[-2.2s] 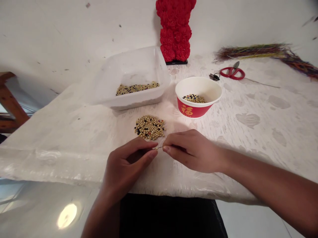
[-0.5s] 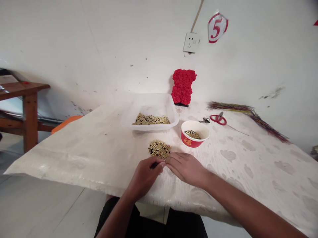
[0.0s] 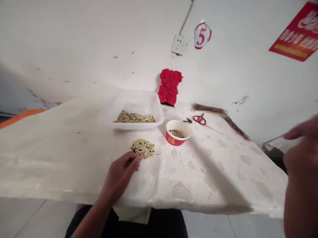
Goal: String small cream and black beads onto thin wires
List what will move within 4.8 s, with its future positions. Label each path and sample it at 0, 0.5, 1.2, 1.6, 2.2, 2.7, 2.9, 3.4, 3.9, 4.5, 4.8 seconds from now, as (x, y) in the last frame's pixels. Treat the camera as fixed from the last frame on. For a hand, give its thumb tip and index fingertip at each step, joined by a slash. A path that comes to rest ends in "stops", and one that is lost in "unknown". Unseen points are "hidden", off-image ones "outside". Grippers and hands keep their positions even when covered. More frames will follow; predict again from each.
thin dark wire: (151, 155) (152, 157) (150, 162) (160, 157) (154, 169) (156, 168) (155, 161) (156, 152) (159, 152) (158, 154) (159, 155)
left hand: (141, 158)/(140, 163) (143, 159)/(141, 163) (146, 162)/(145, 167) (128, 162)/(129, 157) (136, 154)/(139, 153) (134, 154)/(137, 154) (134, 154)/(137, 154) (144, 144)/(145, 143) (148, 144)/(150, 142) (141, 158)/(145, 158) (141, 158)/(143, 156)

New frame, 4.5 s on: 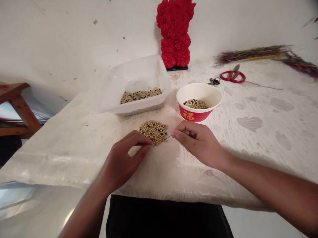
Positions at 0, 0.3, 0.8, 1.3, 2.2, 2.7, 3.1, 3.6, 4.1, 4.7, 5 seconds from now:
thin dark wire: (166, 138) (167, 140) (167, 141) (166, 144) (164, 147) (162, 149) (163, 146) (164, 144) (163, 145) stops
small black bead: hidden hidden hidden (151, 145) (152, 147) (155, 148) (155, 152) stops
left hand: (147, 145)/(152, 144) (145, 145)/(148, 142) (152, 148)/(154, 148) (149, 145)/(151, 144) (152, 148)/(151, 145) (153, 149)/(154, 146) (144, 144)/(147, 140) (149, 145)/(152, 140) (150, 147)/(151, 144) (151, 147)/(149, 145) (154, 149)/(152, 146)
right hand: (172, 132)/(175, 140) (172, 132)/(181, 143) (172, 133)/(183, 144) (172, 139)/(181, 149) (170, 145)/(177, 153) (168, 150)/(174, 155) (168, 146)/(173, 152) (169, 144)/(175, 151) (169, 147)/(174, 152) stops

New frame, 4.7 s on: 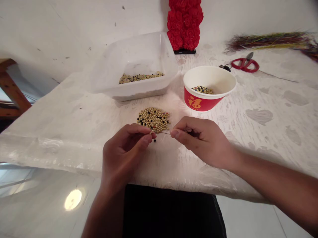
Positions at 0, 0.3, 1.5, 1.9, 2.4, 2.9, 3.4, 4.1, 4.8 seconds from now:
thin dark wire: (164, 133) (165, 134) (164, 143) (164, 143) (145, 131) (152, 129) (151, 133) (170, 121) (165, 130)
small black bead: (155, 141) (155, 141) (155, 141) (155, 141) (155, 141) (155, 141) (155, 141) (151, 136) (147, 131)
left hand: (151, 134)/(149, 132) (154, 136)/(152, 133) (162, 144)/(162, 144) (162, 142)/(162, 146) (130, 126)/(136, 132) (131, 129)/(136, 135) (137, 128)/(140, 135) (155, 141)/(156, 141) (147, 131)/(144, 128)
right hand: (172, 134)/(178, 141) (171, 135)/(178, 141) (164, 149)/(168, 149) (164, 150)/(169, 149) (247, 90)/(238, 107) unknown

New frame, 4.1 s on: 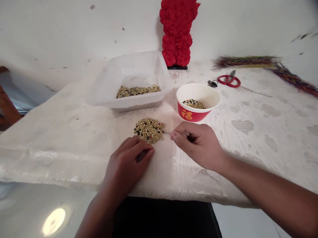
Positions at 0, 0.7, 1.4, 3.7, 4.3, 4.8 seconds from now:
thin dark wire: (165, 133) (161, 141) (160, 141) (133, 137) (154, 142) (160, 145)
left hand: (151, 150)/(152, 151) (144, 142)/(141, 139) (145, 143)/(143, 139) (125, 135)/(126, 141) (144, 144)/(148, 145) (132, 139)/(134, 131)
right hand: (171, 135)/(178, 144) (170, 144)/(174, 152) (170, 144)/(174, 151) (286, 38)/(286, 26) (162, 142)/(168, 151) (170, 144)/(178, 154)

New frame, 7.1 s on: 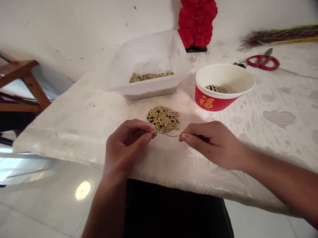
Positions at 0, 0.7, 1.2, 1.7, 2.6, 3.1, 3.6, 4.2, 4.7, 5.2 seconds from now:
thin dark wire: (168, 135) (168, 136) (169, 136) (170, 136) (180, 119) (178, 122) (172, 131) (171, 132) (170, 132) (181, 116)
small cream bead: (152, 132) (158, 132) (159, 132) (158, 133) (187, 120) (185, 124) (183, 131) (182, 131) (182, 131) (189, 118)
small cream bead: hidden hidden hidden hidden hidden hidden (154, 128) (154, 129) (154, 130) (162, 130)
left hand: (152, 134)/(149, 129) (156, 132)/(157, 129) (159, 134)/(157, 131) (155, 133)/(155, 137) (154, 130)/(154, 127) (151, 128)/(152, 128) (154, 130)/(150, 126) (153, 132)/(151, 127) (154, 133)/(153, 128) (151, 131)/(149, 127)
right hand: (184, 136)/(183, 145) (182, 137)/(179, 143) (182, 137)/(178, 143) (183, 135)/(187, 143) (191, 116)/(187, 126) (188, 121)/(185, 131) (184, 127)/(186, 139) (183, 128)/(186, 139) (182, 129)/(186, 140) (191, 116)/(188, 127)

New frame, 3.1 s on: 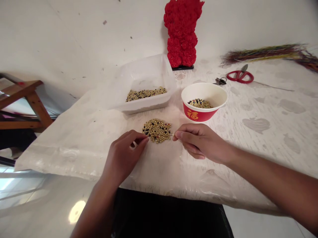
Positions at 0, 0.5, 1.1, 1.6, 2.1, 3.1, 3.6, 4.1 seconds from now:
thin dark wire: (168, 134) (164, 143) (163, 143) (162, 143) (170, 129) (161, 144) (161, 144) (169, 131)
small cream bead: (174, 136) (173, 142) (173, 142) (173, 142) (177, 130) (171, 143) (171, 143) (176, 131)
small cream bead: hidden (149, 141) (148, 142) (148, 142) (155, 142) (169, 143) (169, 143) (174, 132)
small cream bead: hidden hidden hidden hidden hidden (146, 141) (147, 142) (172, 131)
left hand: (147, 140)/(148, 140) (148, 142)/(145, 139) (148, 144)/(146, 140) (148, 144)/(147, 141) (146, 143)/(144, 140) (146, 143)/(143, 139) (147, 144)/(143, 141) (143, 138)/(141, 133)
right hand: (176, 133)/(175, 141) (173, 139)/(176, 148) (173, 139)/(176, 148) (172, 140)/(176, 149) (178, 129)/(177, 138) (172, 141)/(175, 150) (171, 141)/(176, 151) (179, 130)/(176, 138)

